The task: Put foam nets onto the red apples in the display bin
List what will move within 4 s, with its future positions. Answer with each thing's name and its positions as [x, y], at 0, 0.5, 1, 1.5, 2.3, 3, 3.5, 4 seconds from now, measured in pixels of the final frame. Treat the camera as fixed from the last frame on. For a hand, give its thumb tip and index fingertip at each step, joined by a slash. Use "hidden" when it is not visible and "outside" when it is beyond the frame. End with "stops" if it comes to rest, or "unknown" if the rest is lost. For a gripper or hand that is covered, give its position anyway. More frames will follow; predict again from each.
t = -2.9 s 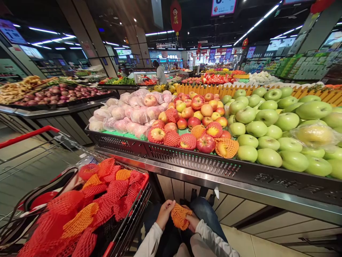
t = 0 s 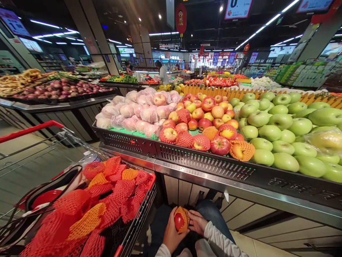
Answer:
red-yellow apple: [180, 221] [176, 219] [172, 209] [184, 131] [190, 129] [193, 128] stops
orange foam net: [182, 218] [179, 217] [175, 207] [185, 128] [190, 128] [193, 127] stops
red foam net: hidden hidden hidden hidden hidden [103, 193] [111, 182] [189, 219]
left hand: [186, 231]/[177, 208] [182, 226]/[175, 209] [178, 212]/[169, 199] [198, 136]/[188, 119] [211, 124]/[204, 120] [124, 194]/[115, 192] [109, 181]/[104, 182] [189, 215]/[189, 216]
right hand: [189, 214]/[188, 215] [188, 214]/[189, 217] [186, 221]/[187, 218] [189, 219]/[189, 220] [192, 214]/[189, 219] [191, 220]/[190, 223] [188, 218]/[188, 221] [195, 214]/[187, 215]

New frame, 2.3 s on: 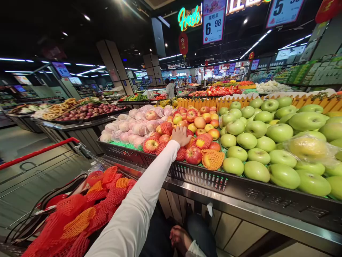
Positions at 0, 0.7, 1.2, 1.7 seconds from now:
red-yellow apple: [171, 140] [178, 138] stops
red foam net: hidden [96, 198] [101, 189] [171, 232]
left hand: [190, 134]/[185, 130] [113, 200]/[107, 198] [97, 187]/[96, 188] [172, 228]/[173, 229]

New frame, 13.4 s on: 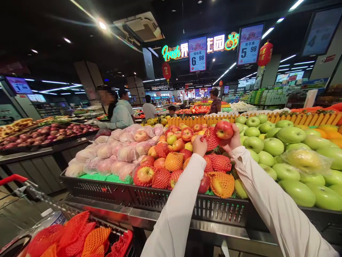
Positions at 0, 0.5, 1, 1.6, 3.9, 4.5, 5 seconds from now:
red apple: [223, 131] [214, 137] [211, 140] [211, 139] [203, 137] [206, 139] [216, 145]
red foam net: [210, 138] [211, 138] [209, 140] [208, 138] [202, 136] [206, 139] [215, 147]
left hand: [205, 140]/[207, 139] [213, 135]/[211, 133] [211, 138]/[207, 134] [199, 135]/[195, 133] [193, 136]/[197, 135] [196, 137]/[201, 133] unknown
right hand: [233, 120]/[217, 121] [208, 145]/[210, 135] [208, 144]/[208, 133] [216, 130]/[216, 132] [211, 137]/[213, 136] [211, 141]/[212, 135] [214, 131]/[212, 135]

